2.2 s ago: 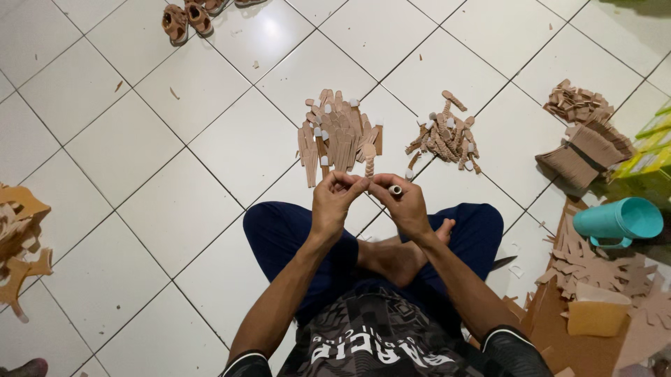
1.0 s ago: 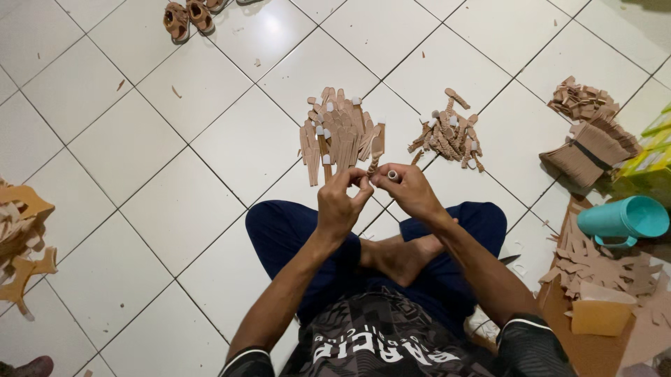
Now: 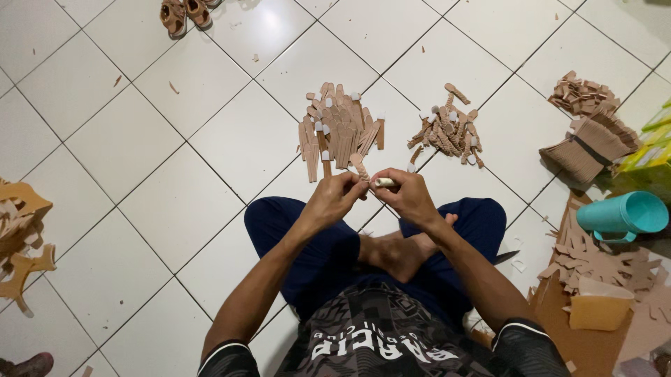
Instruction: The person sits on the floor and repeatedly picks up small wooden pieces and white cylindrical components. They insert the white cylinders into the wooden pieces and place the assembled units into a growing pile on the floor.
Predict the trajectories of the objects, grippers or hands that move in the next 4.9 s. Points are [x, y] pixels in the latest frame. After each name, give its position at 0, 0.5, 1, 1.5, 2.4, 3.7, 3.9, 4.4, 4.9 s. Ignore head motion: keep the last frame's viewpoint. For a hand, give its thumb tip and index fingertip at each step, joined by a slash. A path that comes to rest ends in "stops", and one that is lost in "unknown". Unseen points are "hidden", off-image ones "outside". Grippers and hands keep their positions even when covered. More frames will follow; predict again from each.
small white cylindrical tube: [385, 182] [384, 179] [388, 183] [386, 187] [418, 158] [408, 206] [410, 210] [402, 209] [411, 191]
tan braided strap: [361, 170] [360, 163] [364, 158] [374, 189] [370, 169] [344, 167] [343, 167] [376, 185] [379, 170]
left hand: [365, 184]/[363, 190] [366, 182]/[371, 181] [365, 181]/[366, 182] [373, 194]/[369, 187] [366, 173]/[368, 170] [344, 163]/[349, 162] [343, 162]/[348, 162] [373, 192]/[372, 186] [376, 179]/[373, 170]
right hand: [374, 189]/[372, 182] [375, 181]/[376, 172] [374, 182]/[371, 176] [382, 200]/[380, 181] [400, 160]/[392, 160] [386, 202]/[385, 197] [388, 205]/[387, 200] [382, 207]/[380, 204] [387, 180]/[383, 177]

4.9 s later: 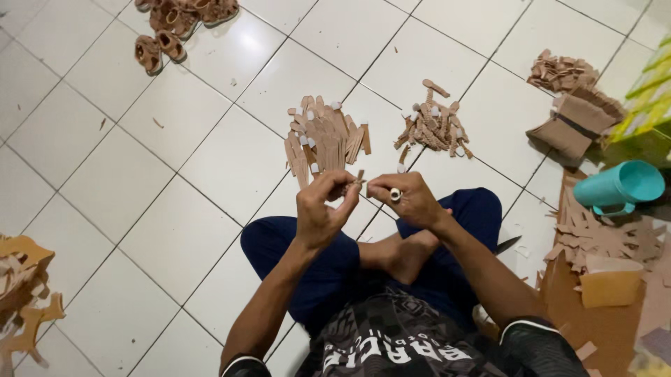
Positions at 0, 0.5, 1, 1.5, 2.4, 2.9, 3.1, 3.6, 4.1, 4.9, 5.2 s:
small white cylindrical tube: [395, 195] [405, 176] [376, 162] [370, 173] [391, 163] [404, 166] [397, 170] [389, 191] [442, 177] [404, 206] [403, 193]
tan braided strap: [360, 178] [376, 213] [358, 164] [357, 177] [359, 167] [359, 164] [355, 163] [352, 174] hidden hidden hidden
left hand: [358, 188]/[354, 180] [380, 224]/[382, 175] [362, 172]/[347, 130] [368, 191]/[360, 144] [355, 167]/[339, 154] [356, 183]/[325, 149] [349, 172]/[353, 160] [344, 166]/[350, 159] [343, 200]/[341, 188] [328, 132]/[320, 132] [339, 115]/[331, 126]
right hand: [369, 188]/[366, 185] [387, 165]/[379, 175] [374, 169]/[379, 158] [365, 202]/[355, 190] [378, 169]/[374, 168] [380, 167]/[379, 162] [373, 170]/[375, 165] [368, 190]/[366, 182] [428, 164]/[440, 158] [385, 205]/[387, 196] [386, 190]/[387, 188]

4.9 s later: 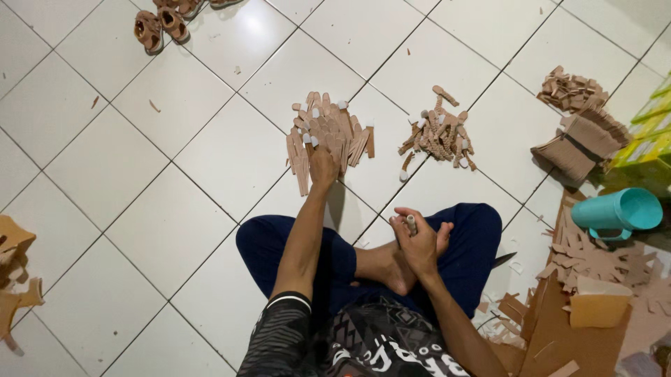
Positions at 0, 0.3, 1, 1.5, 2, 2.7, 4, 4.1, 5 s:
small white cylindrical tube: [411, 223] [411, 210] [350, 181] [395, 192] [410, 195] [403, 199] [407, 201] [403, 203] [395, 210]
tan three-strand strap with rounded tab: hidden hidden [326, 189] [369, 199] [384, 203] [377, 209] [379, 207] [378, 206] [373, 201]
left hand: [339, 140]/[330, 138] [352, 123]/[342, 133] [319, 185]/[321, 183] [366, 195]/[367, 192] [380, 201]/[380, 197] [375, 205]/[372, 201] [374, 208]/[377, 201] [373, 209]/[373, 202] [369, 207]/[371, 205]
right hand: [392, 220]/[395, 211] [394, 204]/[395, 202] [332, 182]/[334, 178] [376, 193]/[377, 187] [390, 199]/[388, 192] [385, 203]/[380, 202] [383, 204]/[381, 197] [384, 204]/[384, 195] [377, 210]/[380, 201]

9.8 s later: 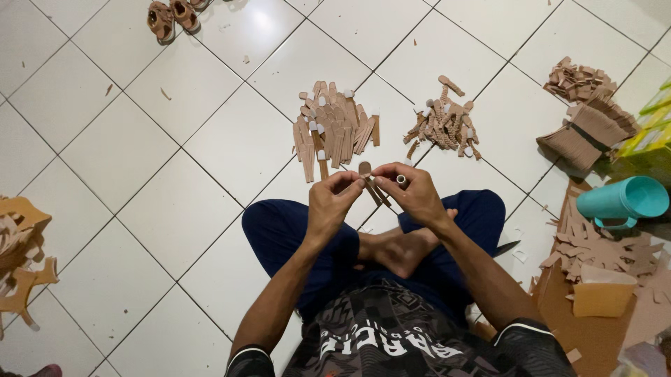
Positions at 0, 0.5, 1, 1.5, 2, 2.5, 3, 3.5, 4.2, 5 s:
small white cylindrical tube: [402, 180] [397, 176] [400, 176] [381, 191] [389, 182] [387, 191] [399, 176] [386, 179] stops
tan three-strand strap with rounded tab: [368, 181] [369, 179] [373, 182] [362, 176] [364, 175] [365, 183] [369, 183] [359, 173] stops

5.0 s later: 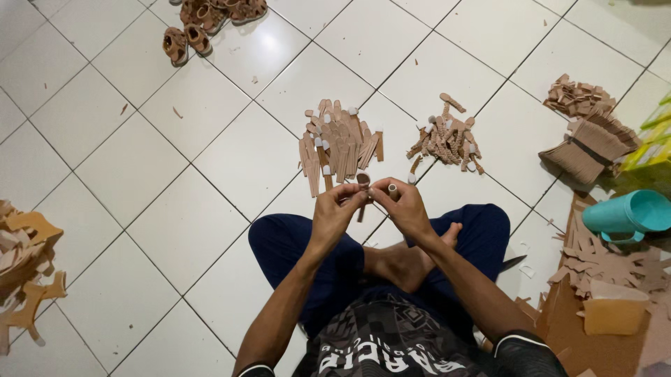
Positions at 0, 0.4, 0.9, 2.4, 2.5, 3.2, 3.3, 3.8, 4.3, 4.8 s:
small white cylindrical tube: [392, 190] [395, 183] [386, 201] [388, 194] [388, 194] [385, 192] [384, 192] [386, 192] [389, 184] [377, 198]
left hand: [365, 193]/[367, 190] [366, 192]/[367, 189] [362, 196]/[363, 198] [362, 197]/[366, 191] [363, 199]/[366, 193] [355, 198]/[355, 193] [355, 199]/[353, 194] [359, 195]/[360, 192] [359, 196]/[360, 193] [352, 191]/[352, 190]
right hand: [373, 191]/[371, 191] [375, 179]/[370, 177] [370, 198]/[372, 194] [370, 194]/[367, 195] [372, 195]/[369, 196] [366, 194]/[363, 187] [364, 195]/[362, 190] [367, 191]/[364, 192] [363, 180]/[362, 186] [360, 192]/[362, 186]

